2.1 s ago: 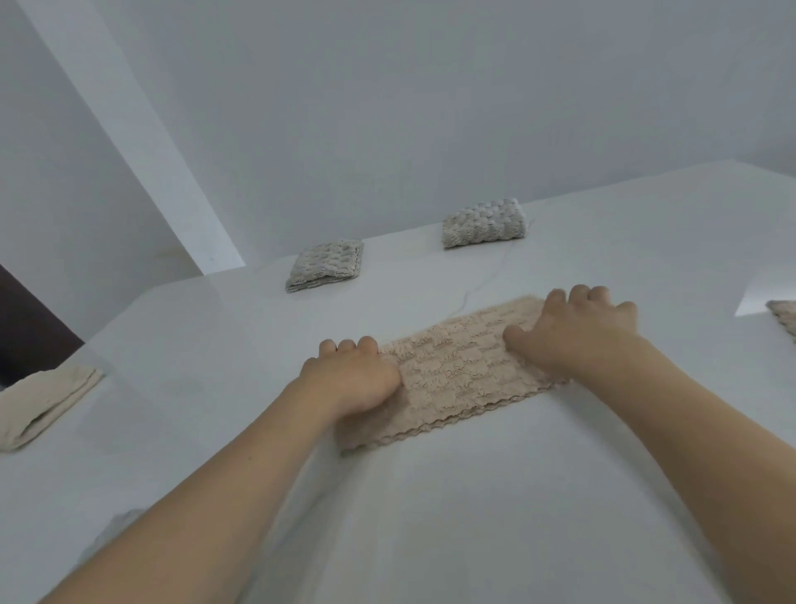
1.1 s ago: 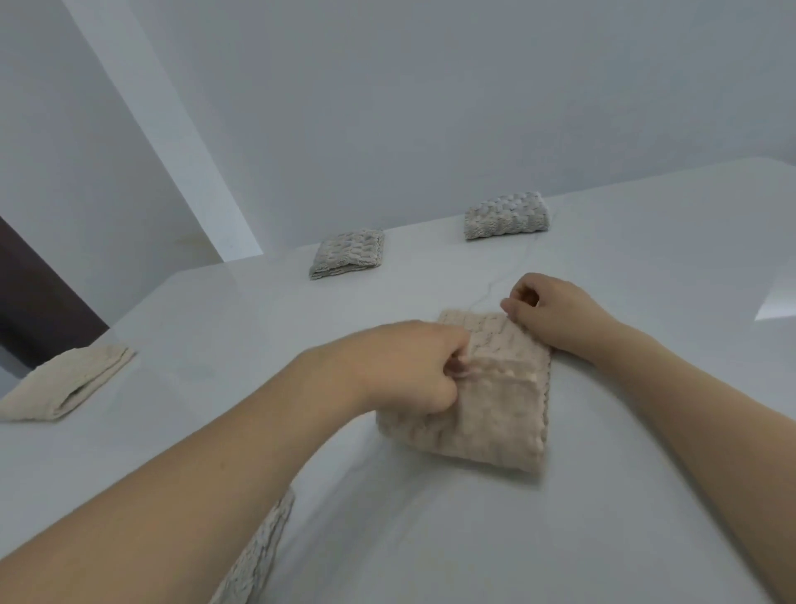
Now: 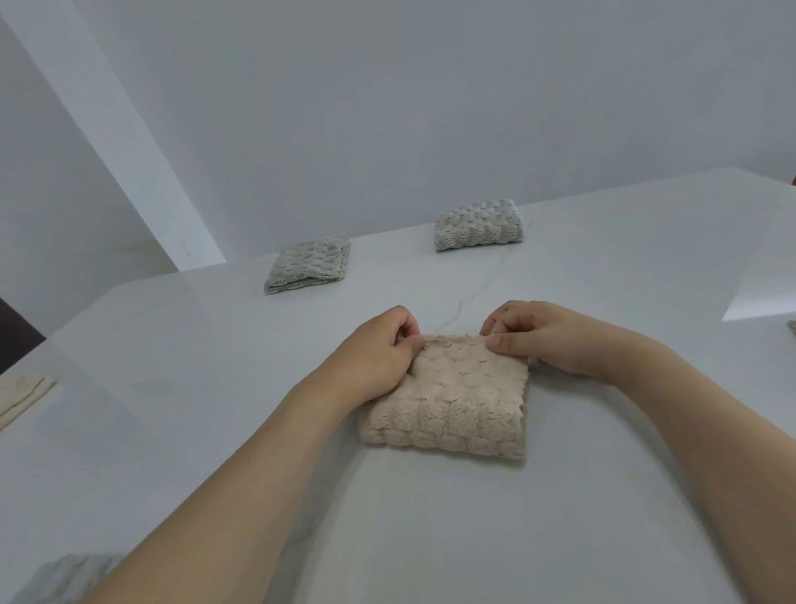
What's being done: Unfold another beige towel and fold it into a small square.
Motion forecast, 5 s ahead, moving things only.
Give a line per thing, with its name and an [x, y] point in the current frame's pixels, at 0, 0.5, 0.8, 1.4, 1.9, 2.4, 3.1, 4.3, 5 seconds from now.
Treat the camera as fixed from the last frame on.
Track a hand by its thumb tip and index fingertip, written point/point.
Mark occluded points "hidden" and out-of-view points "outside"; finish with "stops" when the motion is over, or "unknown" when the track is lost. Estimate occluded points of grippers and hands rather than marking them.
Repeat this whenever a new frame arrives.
beige textured towel: [450, 396] [458, 393] [462, 395] [461, 387] [468, 365] [447, 360] [440, 335] [428, 341] [434, 344]
left hand: [421, 335]/[419, 342] [419, 342]/[404, 333] [424, 343]/[396, 344] [418, 372]/[404, 374] [417, 357]/[413, 341] [393, 337]/[379, 344] [475, 394]/[442, 379] [441, 404]/[428, 370] [475, 423]/[438, 355]
right hand: [476, 342]/[490, 355] [478, 325]/[497, 351] [479, 341]/[515, 345] [450, 318]/[481, 334] [462, 297]/[503, 324] [457, 299]/[489, 325] [479, 293]/[481, 302] stops

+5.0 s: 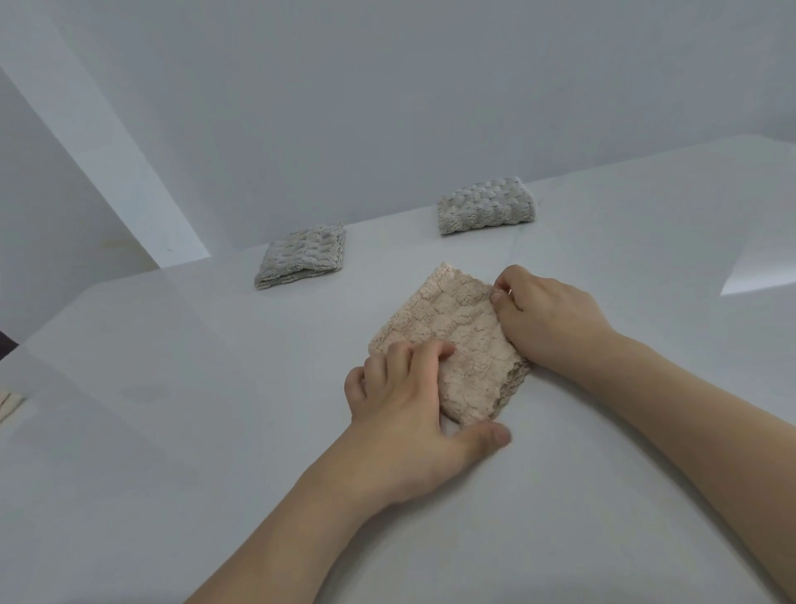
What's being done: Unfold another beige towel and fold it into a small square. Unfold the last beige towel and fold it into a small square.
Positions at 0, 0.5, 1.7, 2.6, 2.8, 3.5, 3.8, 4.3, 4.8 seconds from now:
beige textured towel: [454, 339] [467, 344] [624, 517] outside outside stops
beige textured towel: hidden hidden outside outside outside outside outside outside [646, 367]
left hand: [511, 428]/[459, 351] [430, 285]/[401, 281] [535, 485]/[529, 497] [625, 549]/[563, 559] [626, 438]/[579, 441] [621, 374]/[598, 379] [558, 356]/[552, 365] [609, 315]/[585, 338] [434, 338]/[444, 317]
right hand: [498, 282]/[500, 288] [484, 286]/[481, 293] [624, 402]/[590, 420] [750, 494]/[721, 497] outside/[795, 346] outside [716, 342]/[674, 327] [726, 319]/[733, 284] [534, 309]/[524, 275]

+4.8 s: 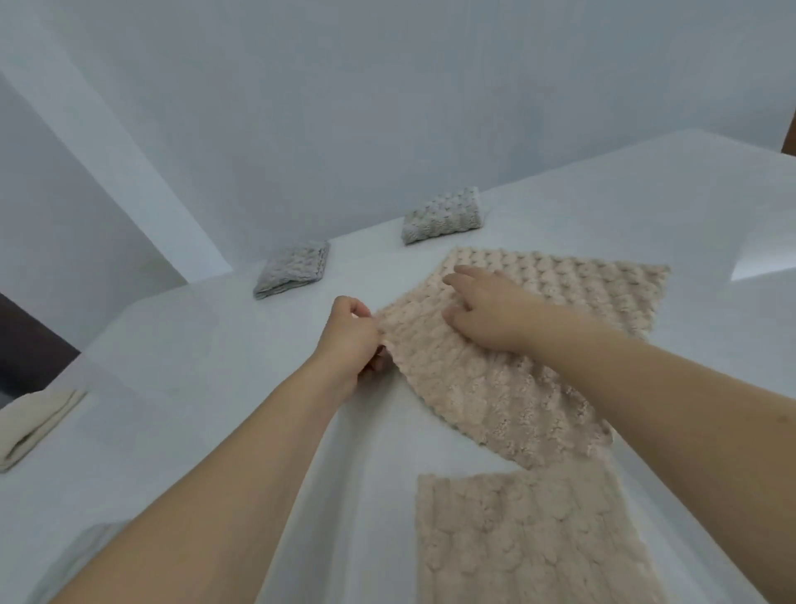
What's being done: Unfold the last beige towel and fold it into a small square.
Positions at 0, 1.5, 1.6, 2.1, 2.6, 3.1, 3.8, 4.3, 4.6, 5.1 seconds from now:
beige textured towel: [522, 349] [362, 391] [359, 370] [368, 361] [366, 361] [352, 355] [340, 356] stops
left hand: [366, 334]/[374, 317] [275, 295]/[277, 317] [273, 290]/[275, 311] [339, 299]/[338, 284] [303, 312]/[297, 295] [329, 328]/[324, 304] [319, 341]/[315, 316] [294, 363]/[288, 334] [323, 368]/[319, 336] [292, 374]/[289, 343]
right hand: [444, 307]/[446, 279] [433, 276]/[439, 277] [428, 264]/[430, 267] [351, 297]/[360, 277] [391, 286]/[395, 265] [362, 316]/[371, 290] [353, 328]/[365, 296] [379, 339]/[391, 305] [349, 358]/[356, 325] [372, 350]/[383, 316]

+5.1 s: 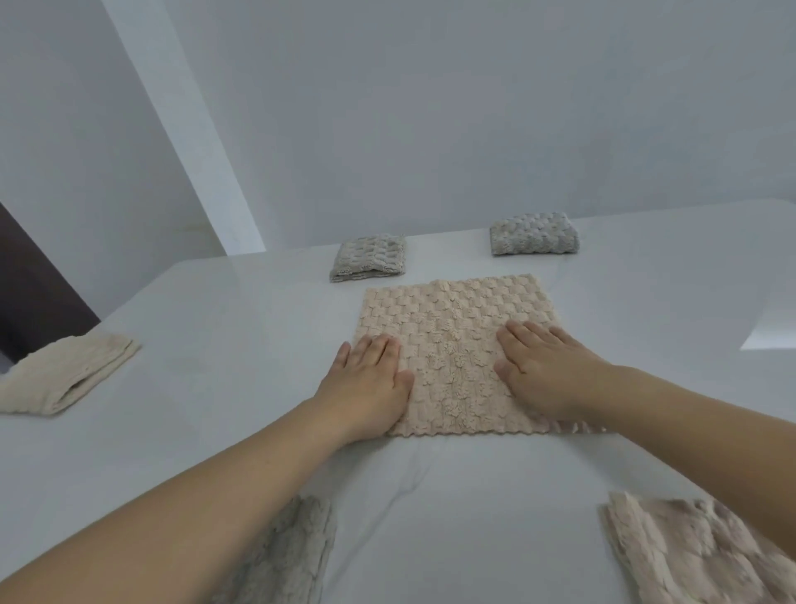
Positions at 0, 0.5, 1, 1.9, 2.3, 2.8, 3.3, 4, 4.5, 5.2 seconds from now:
left hand: [406, 363]/[394, 331] [436, 299]/[432, 278] [405, 303]/[398, 283] [407, 332]/[392, 308] [423, 374]/[412, 338] [394, 406]/[395, 410] [371, 327]/[376, 340] [385, 309]/[385, 314] [372, 307]/[378, 316] [443, 322]/[433, 298]
right hand: [499, 353]/[500, 321] [466, 298]/[463, 277] [499, 294]/[498, 273] [529, 319]/[541, 285] [503, 361]/[502, 325] [526, 411]/[507, 398] [558, 336]/[570, 347] [533, 304]/[536, 311] [534, 294]/[530, 301] [491, 314]/[501, 291]

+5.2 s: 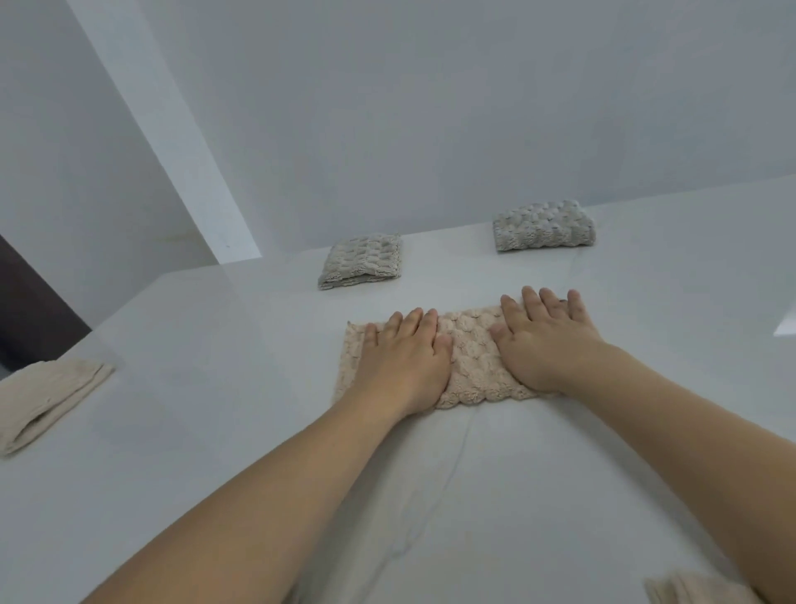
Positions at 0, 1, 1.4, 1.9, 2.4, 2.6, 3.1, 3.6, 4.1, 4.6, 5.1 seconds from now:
beige textured towel: [466, 355] [456, 358] [465, 355] [454, 358] [459, 357] [445, 359] [430, 372] [432, 390] [421, 421] [427, 442] [440, 386]
left hand: [442, 333]/[430, 305] [405, 350]/[398, 318] [452, 346]/[447, 310] [385, 358]/[381, 326] [418, 348]/[413, 317] [376, 356]/[374, 327] [415, 482]/[398, 425] [345, 456]/[357, 457] [363, 489]/[377, 494] [367, 390]/[361, 424] [396, 335]/[391, 354]
right hand: [497, 322]/[508, 293] [507, 340]/[504, 304] [485, 337]/[479, 304] [520, 342]/[515, 305] [501, 340]/[498, 305] [500, 345]/[501, 305] [450, 323]/[461, 308] [417, 552]/[447, 470] [479, 482]/[467, 506] [481, 438]/[486, 445] [479, 332]/[477, 341]

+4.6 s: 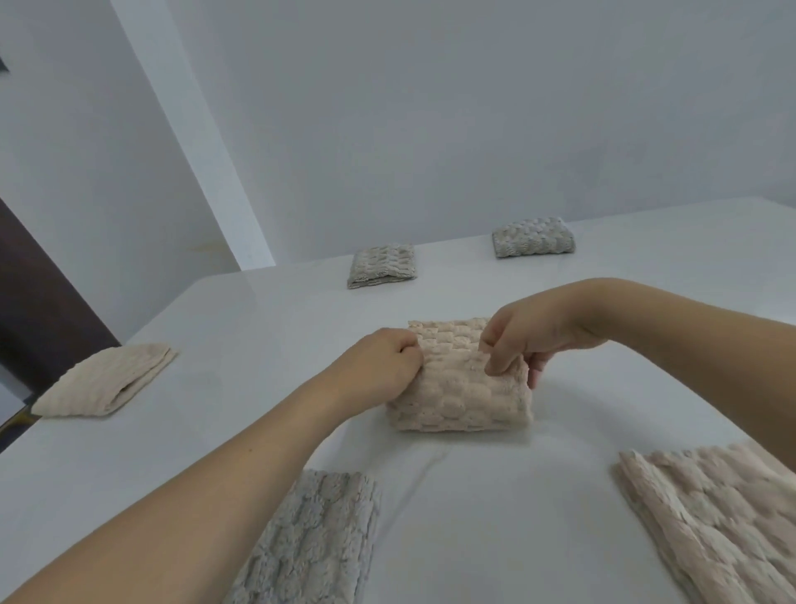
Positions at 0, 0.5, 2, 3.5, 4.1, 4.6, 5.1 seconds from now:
beige textured towel: [458, 380] [456, 357] [456, 355] [436, 348] [432, 334] stops
left hand: [411, 348]/[408, 371] [421, 319]/[417, 334] [428, 342]/[433, 355] [400, 339]/[384, 338] [464, 370]/[434, 354] [430, 354]/[432, 330] [421, 345]/[432, 345]
right hand: [495, 376]/[501, 374] [487, 315]/[485, 323] [439, 311]/[466, 324] [455, 303]/[458, 299] [453, 306]/[461, 295] [462, 301]/[465, 297] [463, 303]/[456, 291]

